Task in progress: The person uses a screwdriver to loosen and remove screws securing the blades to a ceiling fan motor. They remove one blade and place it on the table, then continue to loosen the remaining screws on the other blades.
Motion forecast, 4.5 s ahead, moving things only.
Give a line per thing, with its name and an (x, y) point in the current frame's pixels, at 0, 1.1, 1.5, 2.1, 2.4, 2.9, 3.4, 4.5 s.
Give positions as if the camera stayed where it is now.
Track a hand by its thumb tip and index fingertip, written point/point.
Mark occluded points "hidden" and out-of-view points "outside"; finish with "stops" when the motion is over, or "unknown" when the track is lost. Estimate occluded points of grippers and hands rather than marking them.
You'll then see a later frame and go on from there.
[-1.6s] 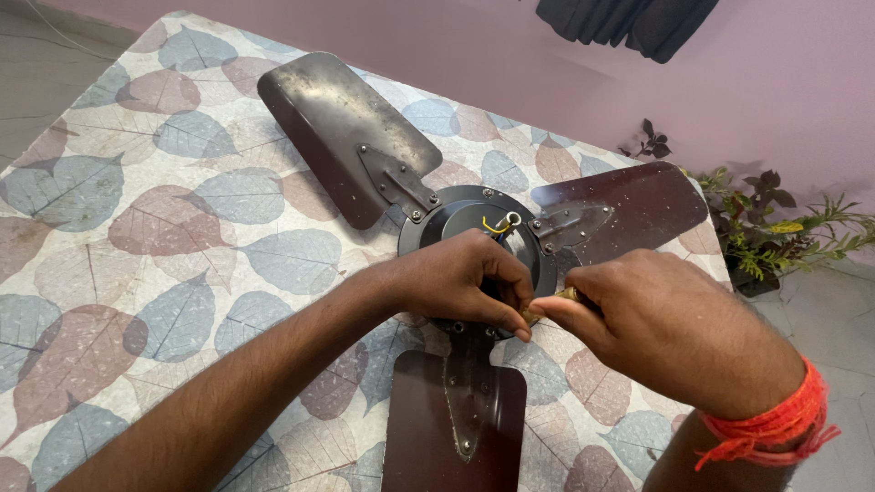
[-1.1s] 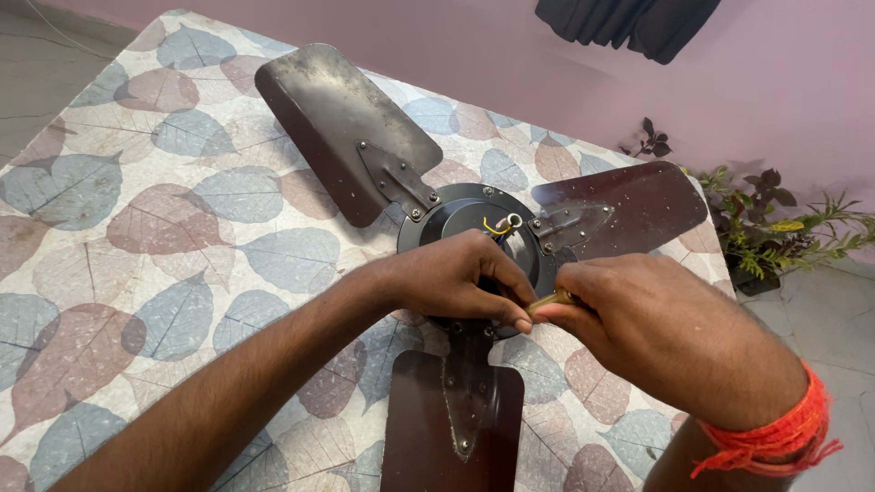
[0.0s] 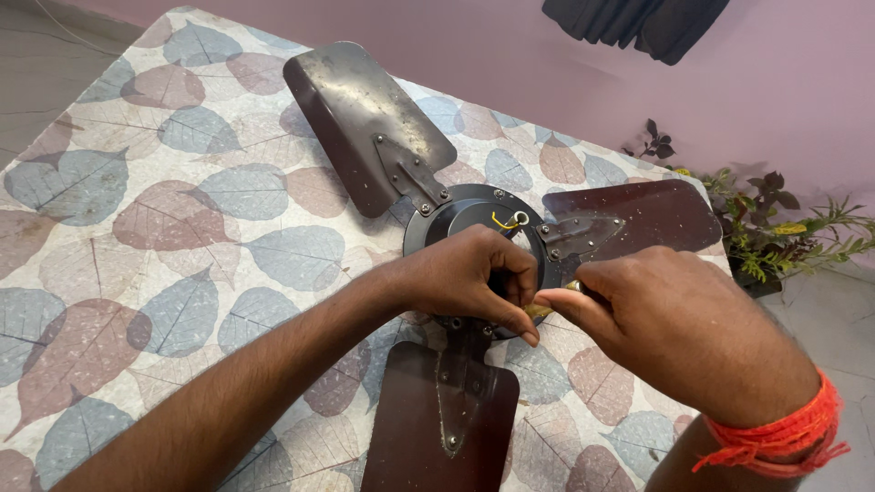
left hand: (529, 342)/(516, 313) (523, 326)/(535, 315) (520, 329)/(530, 314) (519, 336)/(523, 316) (520, 338)/(526, 315) (518, 334)/(523, 311) (520, 323)/(532, 310) (517, 326)/(530, 315)
right hand: (540, 307)/(607, 324) (553, 317)/(554, 292) (566, 321)/(539, 301) (530, 318)/(549, 308) (538, 317)/(535, 306) (576, 322)/(540, 311) (547, 333)/(535, 297) (539, 315)/(586, 323)

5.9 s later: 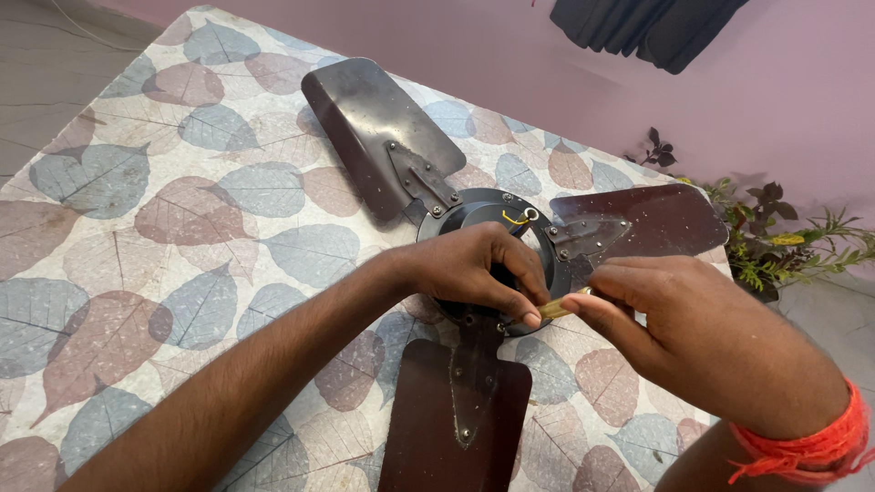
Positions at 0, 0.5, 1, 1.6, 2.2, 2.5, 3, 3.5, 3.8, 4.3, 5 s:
right hand: (571, 309)/(606, 319) (573, 309)/(587, 310) (576, 301)/(587, 297) (575, 312)/(573, 282) (563, 314)/(579, 303) (565, 312)/(583, 305) (567, 324)/(587, 319) (571, 321)/(597, 328) (577, 318)/(584, 300) (567, 318)/(582, 304) (559, 326)/(575, 309)

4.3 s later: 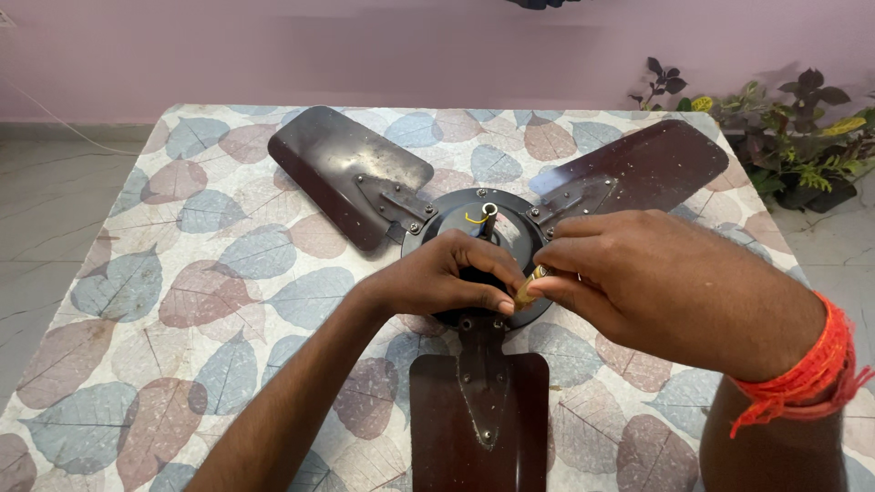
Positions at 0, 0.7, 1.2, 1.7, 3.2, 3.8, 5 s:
yellow-handled screwdriver: (526, 292) (518, 293) (517, 292) (521, 292) (519, 276) stops
right hand: (526, 304)/(547, 283) (524, 312)/(544, 289) (524, 305)/(560, 297) (525, 303)/(555, 296) (503, 290)/(510, 278) (507, 288)/(531, 292) (507, 294)/(523, 299)

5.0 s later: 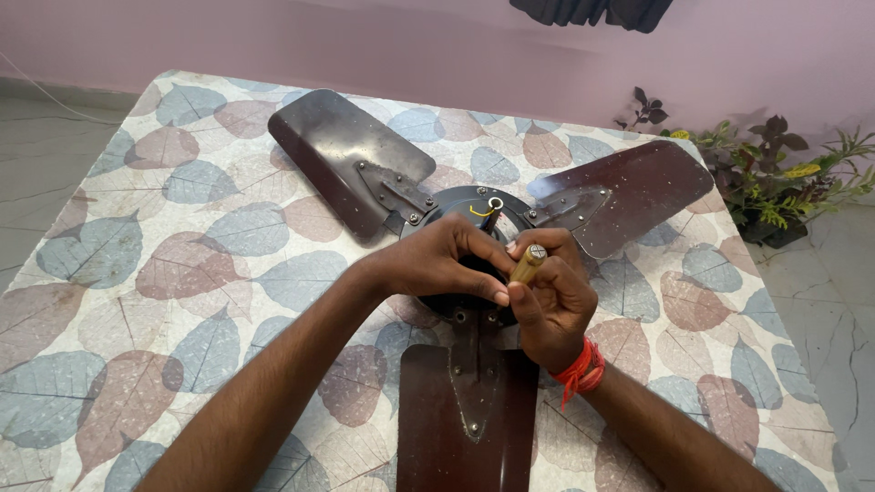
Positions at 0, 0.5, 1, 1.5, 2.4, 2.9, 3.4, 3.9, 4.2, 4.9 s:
right hand: (512, 285)/(525, 292) (515, 289)/(517, 292) (512, 291)/(515, 292) (509, 294)/(511, 292) (511, 300)/(510, 293) (511, 295)/(518, 286) (509, 298)/(542, 283) (509, 285)/(556, 296) (513, 283)/(552, 294) (515, 282)/(540, 282)

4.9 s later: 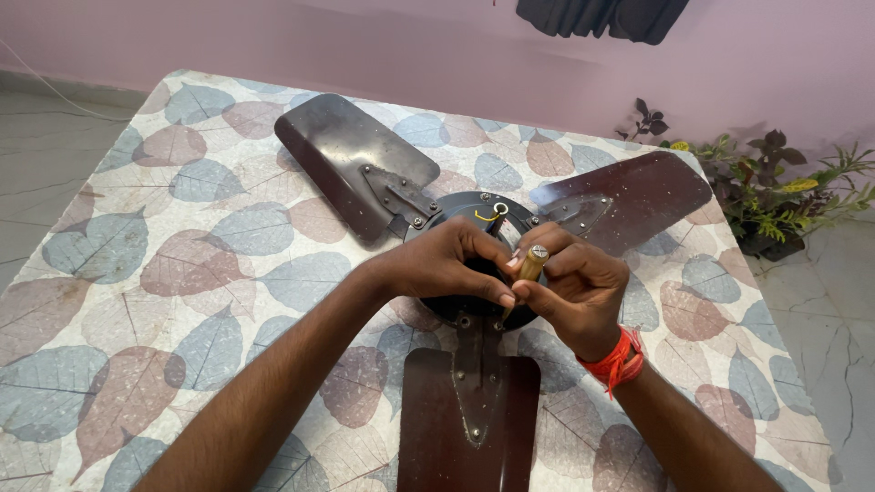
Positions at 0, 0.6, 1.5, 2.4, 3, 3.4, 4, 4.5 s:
yellow-handled screwdriver: (529, 271) (575, 287) (552, 291) (552, 292) (554, 292) (555, 293) (569, 288) (566, 285)
dark brown fan blade: (469, 418) (469, 418) (469, 418) (467, 444) (427, 455) (279, 459) (155, 397) (137, 394)
left hand: (506, 302)/(515, 293) (513, 284)/(521, 280) (497, 260)/(502, 254) (413, 380)/(416, 361) (384, 364)/(394, 337) (299, 315)/(316, 291) (231, 286)/(264, 270) (217, 293)/(238, 271)
right hand: (519, 287)/(543, 287) (604, 272)/(610, 246) (588, 283)/(591, 292) (586, 284)/(593, 293) (589, 285)/(595, 292) (588, 287)/(593, 292) (602, 279)/(604, 298) (598, 276)/(599, 297)

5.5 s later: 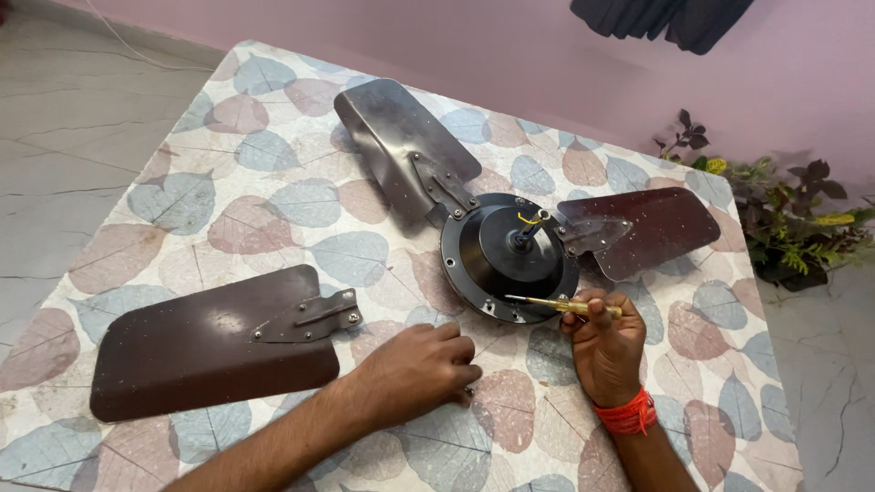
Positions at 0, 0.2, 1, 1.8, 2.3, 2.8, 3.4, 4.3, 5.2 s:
yellow-handled screwdriver: (566, 306) (563, 304) (567, 304) (569, 302) (567, 305) (571, 308) (577, 292) (603, 292) (595, 301)
small metal screw: (468, 395) hidden hidden hidden hidden hidden (345, 287) stops
left hand: (467, 398)/(464, 379) (458, 387)/(456, 385) (413, 350)/(420, 336) (344, 291)/(354, 279) (349, 291)/(358, 279) (362, 300)/(366, 288) (480, 365)/(489, 338) (496, 321)/(509, 308) (487, 316)/(485, 301)
right hand: (598, 303)/(601, 311) (597, 303)/(600, 309) (598, 302)/(601, 311) (600, 300)/(599, 314) (598, 301)/(597, 310) (600, 304)/(599, 315) (616, 292)/(613, 301) (641, 287)/(634, 284) (618, 308)/(630, 290)

